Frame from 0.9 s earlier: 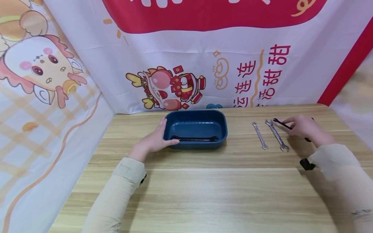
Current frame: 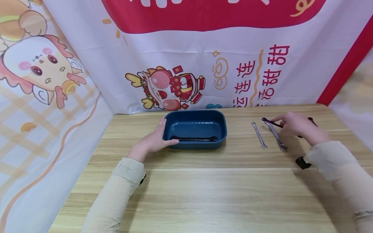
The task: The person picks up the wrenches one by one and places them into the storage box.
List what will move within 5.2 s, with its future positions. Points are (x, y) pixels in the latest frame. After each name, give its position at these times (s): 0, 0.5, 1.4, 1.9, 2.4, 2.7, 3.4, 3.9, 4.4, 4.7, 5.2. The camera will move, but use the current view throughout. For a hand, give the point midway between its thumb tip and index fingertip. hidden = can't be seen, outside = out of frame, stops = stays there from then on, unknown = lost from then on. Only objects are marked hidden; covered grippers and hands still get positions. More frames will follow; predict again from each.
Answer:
dark blue-purple wrench: (282, 127) (272, 127) (256, 125) (247, 126) (237, 126) (228, 126) (220, 127) (212, 126) (206, 126) (203, 127) (201, 130)
right hand: (273, 127) (264, 126) (247, 126) (238, 127) (230, 127) (222, 128) (214, 128) (206, 128) (198, 128) (197, 129) (194, 131)

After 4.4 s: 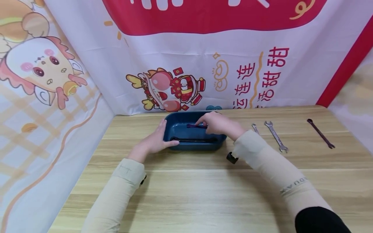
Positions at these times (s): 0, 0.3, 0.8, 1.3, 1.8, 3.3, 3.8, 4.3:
dark blue-purple wrench: (206, 127) (203, 129) (201, 131) (199, 132) (198, 134) (195, 136) stops
right hand: (199, 129) (197, 131) (194, 132) (192, 133) (191, 135) stops

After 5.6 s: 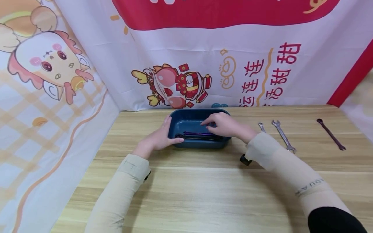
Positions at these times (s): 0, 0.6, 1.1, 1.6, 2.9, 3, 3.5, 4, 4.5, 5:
right hand: (201, 127) (208, 124) (221, 121) (236, 122) (272, 128) (274, 129) (277, 129) (277, 132) stops

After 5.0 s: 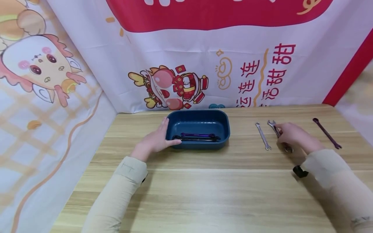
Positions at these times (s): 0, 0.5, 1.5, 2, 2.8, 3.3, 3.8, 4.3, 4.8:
large silver wrench: (280, 136) (282, 136) (283, 134) (283, 134) (283, 134) (282, 134) (280, 132) (272, 129) (266, 127)
right hand: (274, 134) (276, 134) (279, 134) (278, 132) (277, 134) (277, 134) (274, 132) (266, 130) (262, 128)

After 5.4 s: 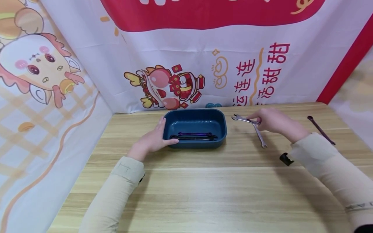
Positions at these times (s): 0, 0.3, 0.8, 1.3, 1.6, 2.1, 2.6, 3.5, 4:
large silver wrench: (255, 122) (250, 121) (241, 120) (231, 118) (224, 118) (213, 121) (208, 123) (204, 125) (202, 127)
right hand: (250, 124) (245, 122) (236, 121) (225, 119) (219, 120) (209, 121) (204, 124) (199, 126) (198, 127)

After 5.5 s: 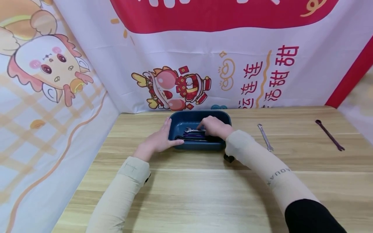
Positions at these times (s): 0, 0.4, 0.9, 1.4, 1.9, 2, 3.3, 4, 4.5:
right hand: (199, 131) (197, 131) (196, 131) (196, 130) (197, 129) (197, 128) (211, 122) (231, 115) (247, 114)

